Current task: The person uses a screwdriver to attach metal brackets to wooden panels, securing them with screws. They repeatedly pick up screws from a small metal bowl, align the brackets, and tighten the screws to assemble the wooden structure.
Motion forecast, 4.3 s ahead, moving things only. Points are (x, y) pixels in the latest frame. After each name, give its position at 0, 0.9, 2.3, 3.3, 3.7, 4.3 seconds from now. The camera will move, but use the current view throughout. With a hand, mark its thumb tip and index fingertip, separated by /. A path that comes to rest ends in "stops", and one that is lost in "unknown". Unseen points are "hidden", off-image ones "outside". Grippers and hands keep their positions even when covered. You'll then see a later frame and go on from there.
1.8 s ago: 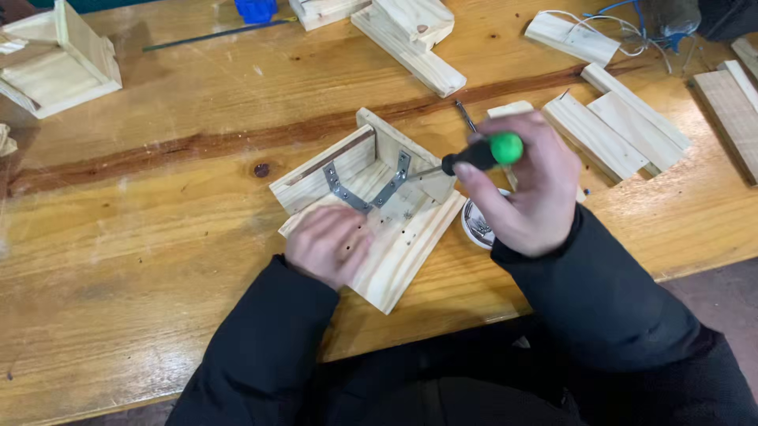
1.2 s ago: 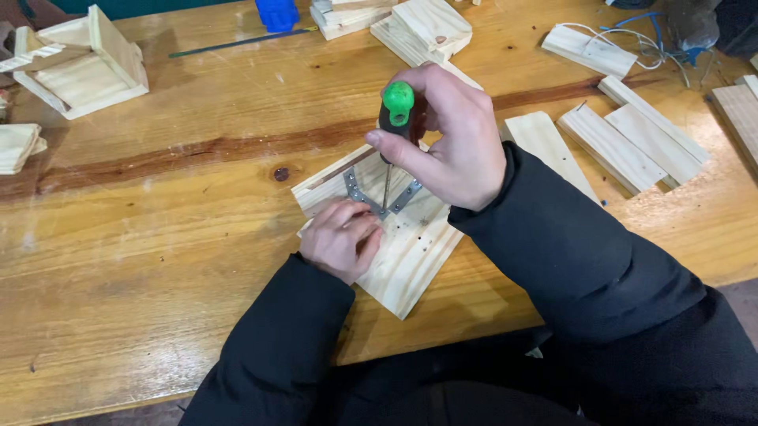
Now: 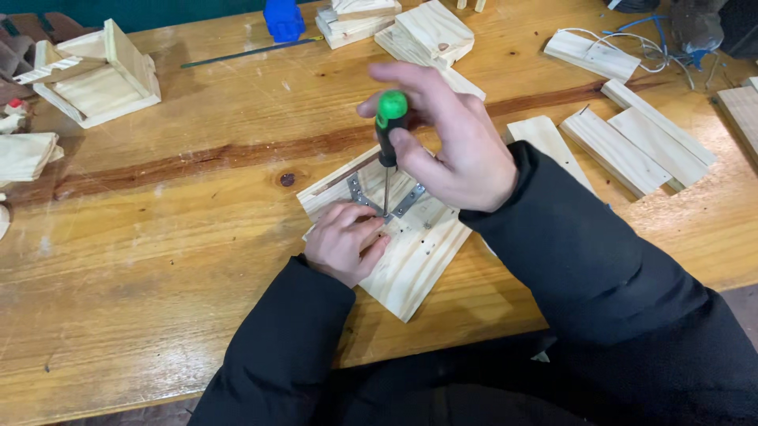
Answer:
right hand: (399, 129)/(377, 73) (409, 123)/(386, 75) (372, 135)/(384, 91) (378, 127)/(382, 94) (375, 133)/(382, 99) (374, 141)/(368, 109)

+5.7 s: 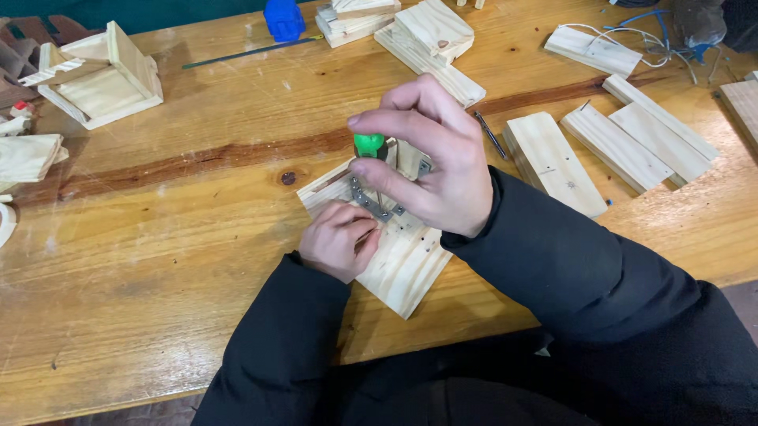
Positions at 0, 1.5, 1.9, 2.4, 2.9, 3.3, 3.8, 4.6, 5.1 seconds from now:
green and black screwdriver: (373, 159) (393, 170) (626, 208) (636, 230) (606, 225) (576, 222) (503, 230) (509, 213) (509, 213)
wooden base with upright panel and bracket: (402, 234) (402, 234) (402, 234) (402, 234) (415, 216) (401, 205) (396, 205) (393, 199) (393, 199)
small dark-edged wooden panel with bracket: (341, 185) (341, 185) (341, 185) (341, 185) (354, 176) (334, 180) stops
small metal screw: (383, 214) (380, 213) hidden hidden hidden hidden hidden (459, 230) (460, 236)
left hand: (378, 230)/(379, 223) (378, 226)/(378, 212) (384, 214)/(391, 204) (391, 214)/(390, 208) (390, 209)/(388, 203) (386, 206)/(379, 200) (380, 207)/(379, 203) (458, 229)/(458, 228) (458, 230)/(453, 233)
right hand: (353, 161)/(354, 123) (390, 156)/(386, 101) (665, 226)/(715, 198) (630, 238)/(671, 216) (597, 236)/(635, 212) (527, 249)/(551, 240) (480, 270)/(486, 262) (467, 242)/(470, 229) (461, 239)/(461, 235)

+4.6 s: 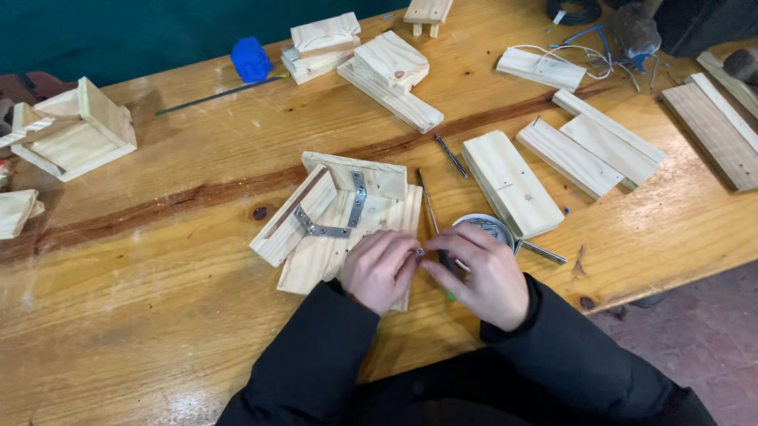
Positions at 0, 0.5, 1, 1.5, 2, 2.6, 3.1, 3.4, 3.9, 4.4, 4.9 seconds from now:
green and black screwdriver: (436, 237) (436, 237) (436, 237) (436, 237) (436, 237) (437, 237) (418, 200) (305, 213) (273, 201) (282, 191) (276, 192)
wooden base with upright panel and bracket: (355, 227) (355, 227) (355, 227) (355, 227) (358, 224) (355, 226) (363, 235) (365, 236) (364, 245) stops
small metal screw: (419, 252) (420, 258) (478, 245) hidden hidden hidden hidden hidden hidden hidden hidden
left hand: (419, 251)/(419, 250) (418, 252)/(413, 255) (415, 260)/(404, 254) (412, 263)/(401, 259) (411, 260)/(392, 234) (405, 280)/(396, 234) (383, 303)/(392, 254) (396, 310)/(398, 262) (354, 270)/(345, 254) (342, 259)/(331, 240) (341, 258)/(330, 240)
right hand: (427, 263)/(427, 251) (421, 261)/(421, 257) (478, 244)/(480, 242) (479, 248)/(481, 247) (457, 261)/(455, 264) (451, 269)/(456, 244) (510, 217)/(525, 193) (423, 192)/(425, 177) (335, 157)/(348, 162) (332, 142)/(348, 150) (328, 143)/(344, 152)

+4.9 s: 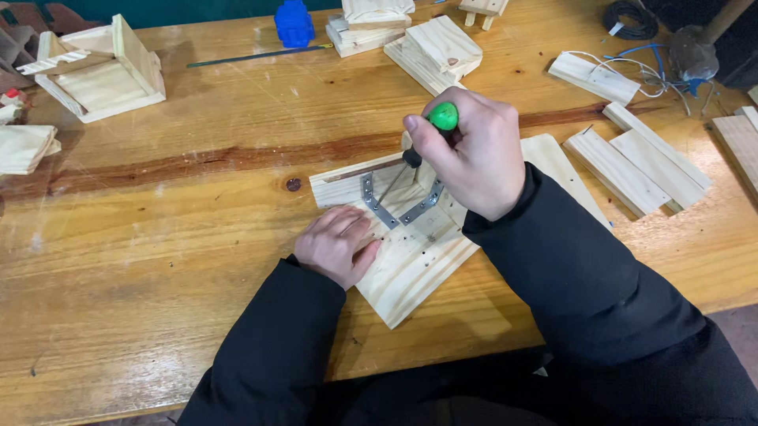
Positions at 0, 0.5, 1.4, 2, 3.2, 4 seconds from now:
green and black screwdriver: (413, 156) (409, 155) (393, 149) stops
right hand: (412, 118)/(426, 130) (405, 112)/(421, 127) (395, 128)/(404, 90) (409, 115)/(401, 84) (420, 109)/(408, 81) (407, 108)/(412, 80)

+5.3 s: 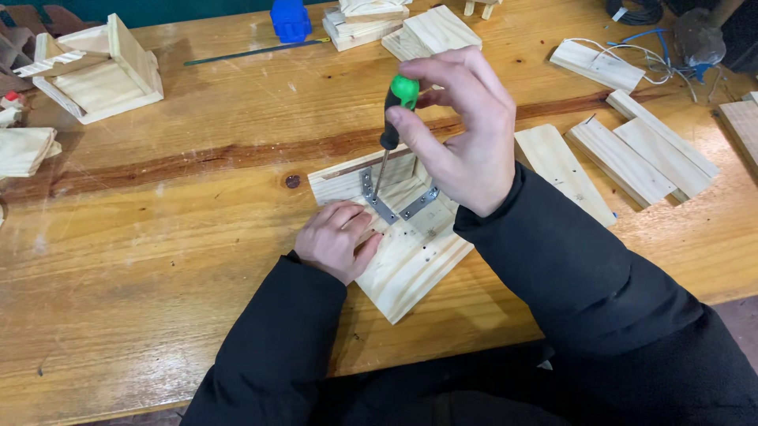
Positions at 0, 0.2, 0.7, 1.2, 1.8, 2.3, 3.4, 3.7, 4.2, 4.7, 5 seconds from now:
green and black screwdriver: (390, 138) (391, 137) (386, 136) (388, 132) (385, 132) (388, 131) (384, 133) (388, 133) (385, 140) (497, 124) (653, 213)
left hand: (380, 234)/(368, 217) (379, 235)/(369, 217) (380, 234)/(370, 217) (380, 234)/(370, 216) (380, 236)/(371, 218) (380, 234)/(371, 218) (380, 236)/(371, 218) (381, 235)/(372, 218) (377, 225)/(373, 215) (378, 206)/(369, 199) (379, 204)/(375, 200)
right hand: (393, 105)/(402, 70) (413, 107)/(397, 67) (385, 111)/(394, 67) (400, 99)/(399, 62) (393, 111)/(397, 56) (386, 107)/(395, 54) (391, 114)/(394, 70) (408, 110)/(403, 67) (387, 125)/(388, 72) (520, 115)/(574, 49) (677, 253)/outside

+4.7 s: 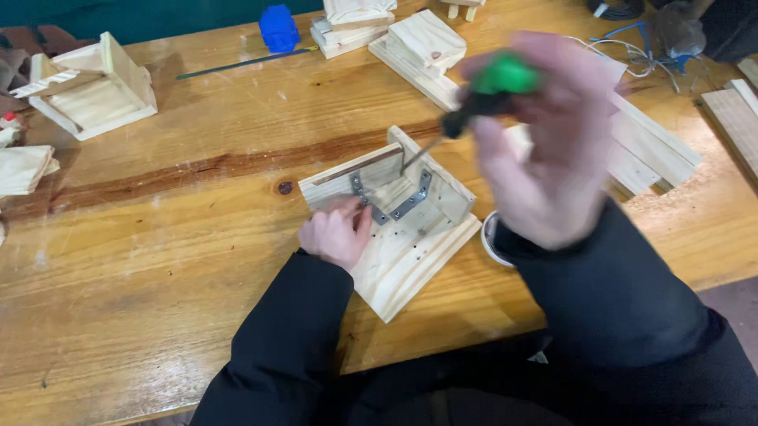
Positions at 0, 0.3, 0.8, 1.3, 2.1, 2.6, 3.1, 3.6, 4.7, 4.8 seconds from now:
green and black screwdriver: (455, 123) (619, 201) (535, 245) (500, 248) (474, 229) (481, 235) (486, 230) stops
wooden base with upright panel and bracket: (400, 226) (400, 226) (400, 226) (400, 226) (389, 222) (393, 221) (393, 220) stops
small dark-edged wooden panel with bracket: (352, 178) (352, 178) (352, 178) (352, 178) (334, 177) (337, 176) (338, 177) (345, 169) (323, 173) (323, 175)
small metal screw: (364, 202) (367, 202) (368, 204) (372, 214) (386, 230) (394, 234) (413, 245) (484, 237) hidden hidden
left hand: (368, 208)/(360, 202) (370, 206)/(366, 203) (369, 210)/(368, 205) (378, 215)/(373, 213) (390, 237)/(386, 228) (397, 237)/(396, 233) (412, 247)/(412, 245) (355, 193)/(344, 179) (322, 181)/(303, 182) (323, 182)/(305, 185)
right hand: (481, 113)/(521, 50) (646, 238)/outside (519, 279)/(538, 277) (477, 275)/(486, 253) (444, 263)/(454, 234) (454, 269)/(466, 238) (410, 251)/(410, 243) (487, 240)/(487, 237) (387, 299)/(407, 259) (374, 310)/(407, 252)

